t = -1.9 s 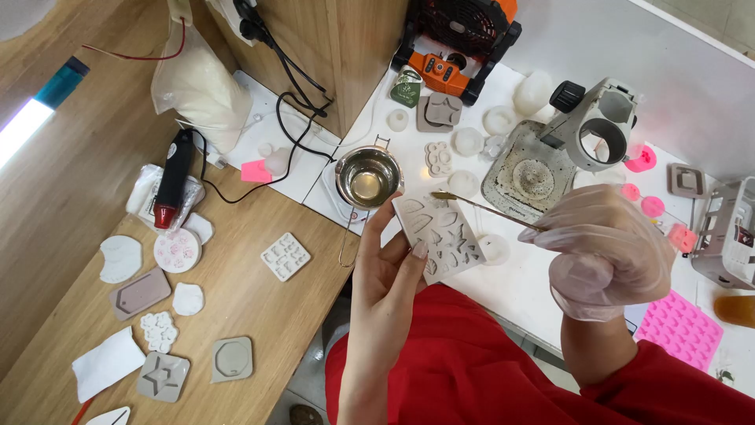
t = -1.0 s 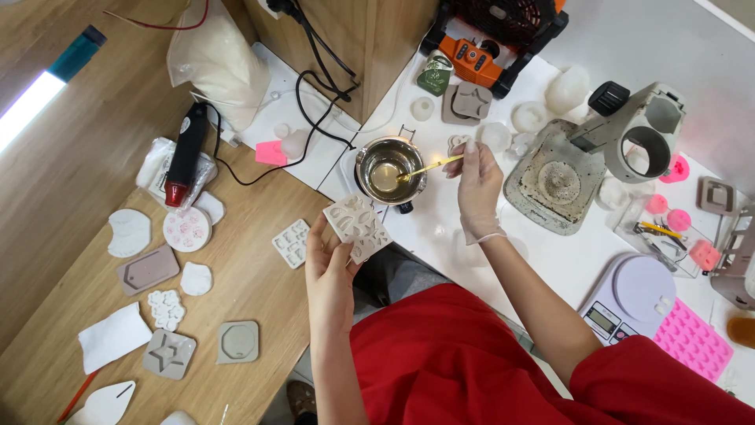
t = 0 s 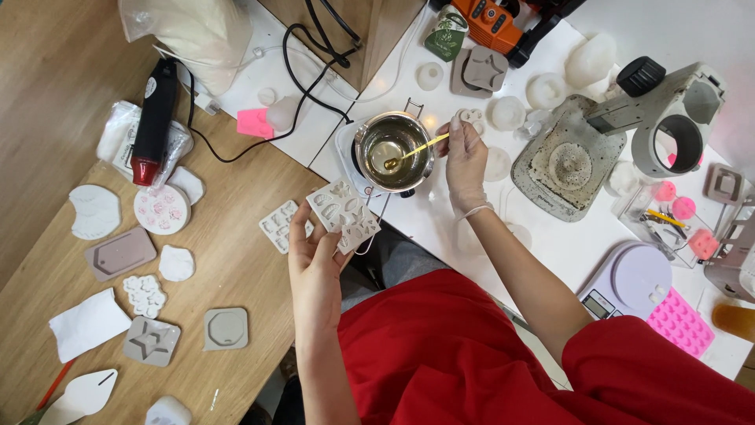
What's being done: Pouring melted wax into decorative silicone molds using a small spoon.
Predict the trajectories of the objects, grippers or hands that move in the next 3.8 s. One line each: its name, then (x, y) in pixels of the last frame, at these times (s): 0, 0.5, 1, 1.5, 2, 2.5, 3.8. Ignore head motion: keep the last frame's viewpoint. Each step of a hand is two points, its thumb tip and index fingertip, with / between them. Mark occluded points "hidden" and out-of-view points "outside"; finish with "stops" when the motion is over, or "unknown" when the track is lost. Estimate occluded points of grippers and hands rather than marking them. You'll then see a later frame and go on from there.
white silicone mold with leaf and star shapes: (343, 215) (344, 214) (347, 214) (359, 212) (403, 191) (431, 200) (458, 249)
small gold spoon: (419, 149) (418, 150) (423, 147) (436, 142) (472, 123) (498, 140) (557, 238)
left hand: (332, 241)/(309, 202) (332, 240)/(310, 202) (337, 237)/(313, 200) (348, 235)/(328, 200) (392, 210)/(378, 173) (415, 222)/(396, 172) (435, 277)/(416, 211)
right hand: (458, 120)/(441, 135) (455, 120)/(439, 137) (469, 118)/(450, 132) (484, 115)/(465, 129) (543, 85)/(513, 102) (592, 100)/(553, 116) (717, 265)/(631, 258)

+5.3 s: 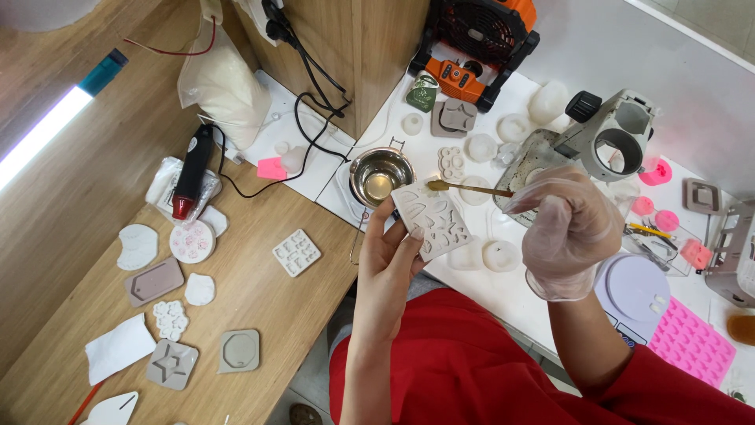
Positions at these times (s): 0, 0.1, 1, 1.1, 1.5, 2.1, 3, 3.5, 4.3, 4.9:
small gold spoon: (478, 189) (476, 190) (478, 192) (480, 192) (485, 192) (498, 192) stops
right hand: (551, 191)/(534, 197) (539, 192)/(526, 205) (543, 201)/(530, 211) (548, 200)/(534, 208) (557, 198)/(541, 208) (592, 204)/(570, 208) (596, 210)/(569, 213) (599, 206)/(572, 210) (607, 214)/(578, 216) (606, 218)/(579, 212)

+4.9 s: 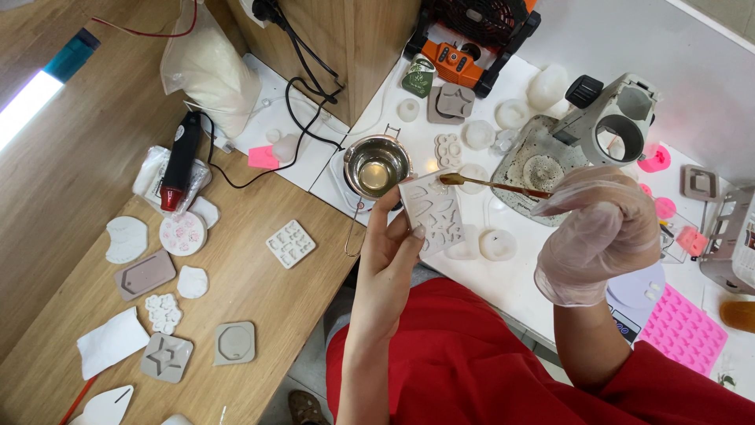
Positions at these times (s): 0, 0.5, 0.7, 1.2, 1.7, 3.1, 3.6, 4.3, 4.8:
small gold spoon: (497, 185) (498, 186) (498, 186) (499, 187) (491, 191) (489, 189) (506, 182) (497, 187) (482, 193)
right hand: (609, 209)/(580, 202) (615, 209)/(583, 204) (617, 210)/(586, 203) (621, 216)/(584, 206) (591, 202)/(569, 200) (565, 190)/(554, 203) (608, 200)/(582, 199) (580, 187)/(562, 195) (540, 186)/(532, 201)

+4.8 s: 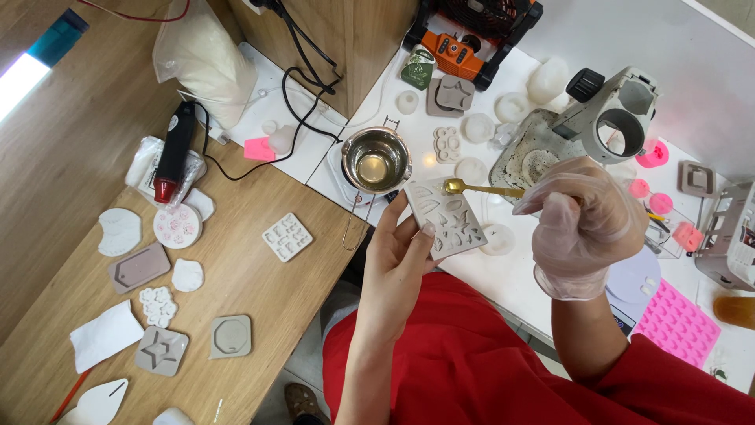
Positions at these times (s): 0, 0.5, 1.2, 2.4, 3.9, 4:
white silicone mold with leaf and star shapes: (446, 217) (444, 219) (444, 211) (424, 197) (352, 219) (348, 218)
small gold spoon: (488, 190) (495, 189) (524, 169) (480, 159) (404, 175) (403, 175)
left hand: (426, 231)/(410, 193) (430, 232)/(415, 192) (425, 232)/(416, 186) (404, 224)/(388, 179) (338, 239)/(317, 209) (335, 238)/(315, 208)
right hand: (550, 184)/(540, 200) (560, 188)/(551, 200) (650, 185)/(621, 181) (557, 148)/(530, 152) (434, 168)/(421, 168) (434, 165)/(421, 167)

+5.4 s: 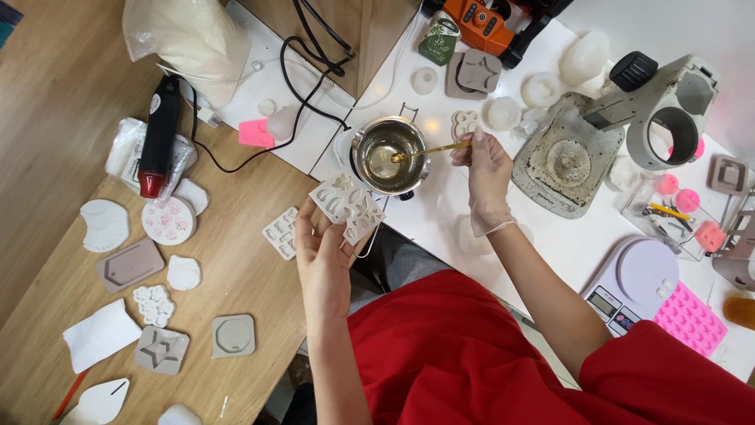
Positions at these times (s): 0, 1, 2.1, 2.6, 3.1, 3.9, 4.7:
white silicone mold with leaf and star shapes: (347, 208) (393, 195) (419, 210) stops
small gold spoon: (432, 150) (464, 137) (498, 205) (498, 221) (500, 233) (516, 267) (510, 269)
left hand: (337, 232)/(316, 197) (380, 214)/(365, 177) (406, 230)/(388, 185) stops
right hand: (481, 130)/(463, 141) (529, 98)/(505, 114) (581, 122)/(548, 140) (584, 131)/(551, 151) (588, 133)/(553, 154) (609, 150)/(560, 162) (610, 163)/(568, 173)

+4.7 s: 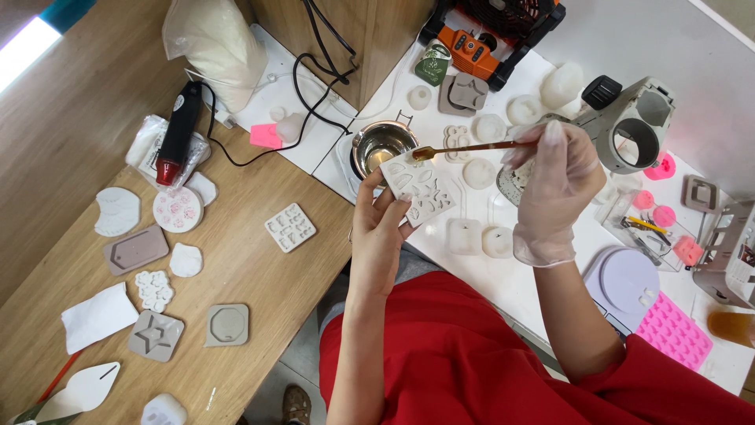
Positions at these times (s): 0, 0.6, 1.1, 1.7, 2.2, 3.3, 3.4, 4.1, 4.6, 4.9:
white silicone mold with leaf and star shapes: (416, 188) (390, 201) (389, 246) (398, 277) (403, 301) (446, 286) (450, 277) (436, 222) (428, 214) (426, 214)
small gold spoon: (473, 148) (434, 155) (411, 174) stops
left hand: (404, 202)/(390, 167) (377, 220)/(360, 187) (373, 262)/(359, 228) (380, 298)/(370, 253) (380, 321)/(369, 275) (435, 298)/(420, 259) (441, 285)/(425, 251) (424, 222)/(417, 212) (415, 214)/(407, 206) (413, 215)/(406, 209)
right hand: (558, 124)/(530, 139) (469, 137)/(453, 145) (440, 161)/(430, 158) (469, 197)/(468, 194) (469, 247)/(451, 247) (472, 292)/(467, 276) (475, 283)/(470, 269) (455, 224)/(452, 215) (441, 214)/(437, 208) (440, 213)/(436, 209)

